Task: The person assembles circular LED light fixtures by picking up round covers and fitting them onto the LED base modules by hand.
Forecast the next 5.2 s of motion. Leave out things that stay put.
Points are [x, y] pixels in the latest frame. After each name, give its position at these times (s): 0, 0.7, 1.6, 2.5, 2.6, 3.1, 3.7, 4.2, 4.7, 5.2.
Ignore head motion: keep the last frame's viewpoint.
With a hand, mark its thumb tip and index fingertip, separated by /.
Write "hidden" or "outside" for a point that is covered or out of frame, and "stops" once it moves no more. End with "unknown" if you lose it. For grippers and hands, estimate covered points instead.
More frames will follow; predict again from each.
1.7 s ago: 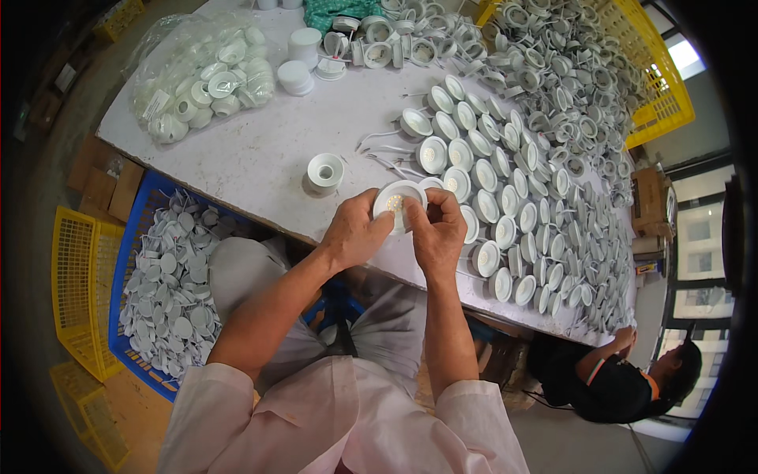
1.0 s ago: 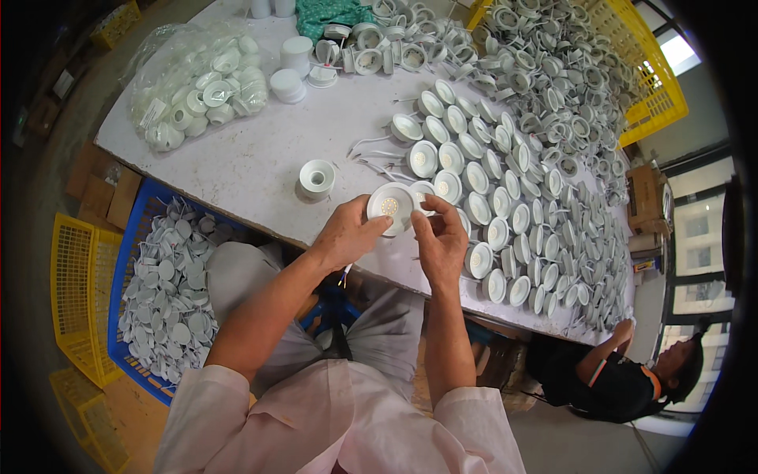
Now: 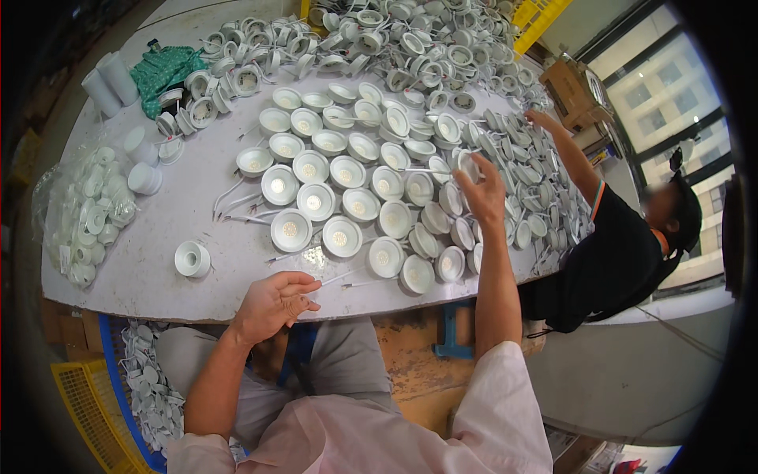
round white LED fixture with wire: [467, 168] [457, 162] [447, 149] stops
round white LED fixture with wire: hidden hidden [407, 81] [362, 111] [316, 174] [260, 255] [262, 255] [135, 250] [123, 259] [159, 253]
white conical reflector cover: [189, 257] [189, 257] [189, 257] [189, 257] [189, 257] [189, 257] [189, 257] [189, 257] [193, 254] [202, 221]
left hand: [305, 296]/[310, 280] [315, 298]/[320, 279] [312, 309]/[317, 276] [317, 286]/[313, 251] [303, 274]/[298, 234] [262, 297]/[256, 253] [262, 284]/[258, 263] [151, 269]/[148, 252] [133, 275]/[136, 263] [165, 270]/[169, 256]
right hand: [458, 175]/[473, 157] [440, 158]/[455, 142] [423, 91]/[421, 91] [379, 135]/[386, 132] [338, 196]/[344, 194] [267, 280]/[268, 267] [268, 251]/[273, 242] [228, 249]/[229, 222] [201, 273]/[201, 229] [211, 240]/[215, 198]

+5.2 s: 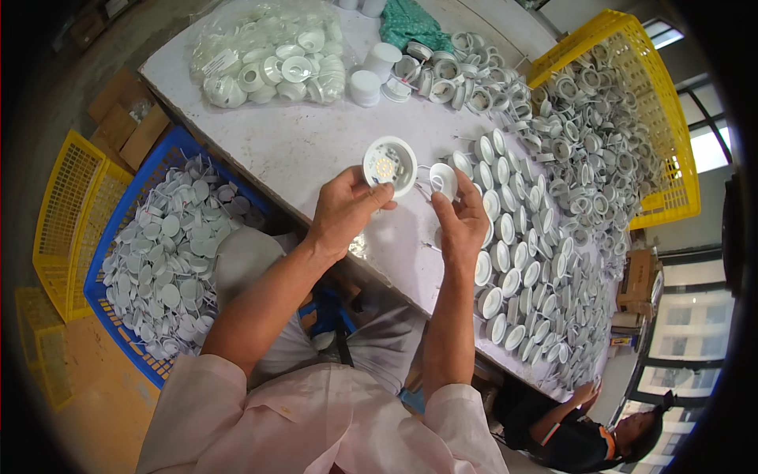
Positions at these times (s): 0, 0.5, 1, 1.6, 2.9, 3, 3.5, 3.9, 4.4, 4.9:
round white LED fixture with wire: [390, 166] [418, 198] [423, 213] [426, 224] [502, 308] [534, 306] [558, 291] [555, 291] [556, 289] hidden
white conical reflector cover: [442, 181] [418, 198] [424, 215] [426, 226] [504, 308] [536, 306] [559, 292] [556, 291] [556, 289] hidden
left hand: [389, 185]/[388, 175] [413, 206]/[412, 210] [411, 224]/[412, 215] [417, 232]/[420, 226] [449, 300]/[448, 299] [453, 294]/[453, 292] [449, 301]/[452, 294] [449, 306]/[451, 301] [447, 310]/[451, 304] [448, 305]/[456, 295]
right hand: [430, 198]/[450, 173] [404, 227]/[435, 175] [432, 215]/[435, 200] [436, 225]/[441, 216] [483, 315]/[512, 290] [520, 315]/[544, 297] [553, 293]/[564, 288] [551, 290]/[559, 288] [565, 291]/[576, 291] [580, 208]/[573, 209]

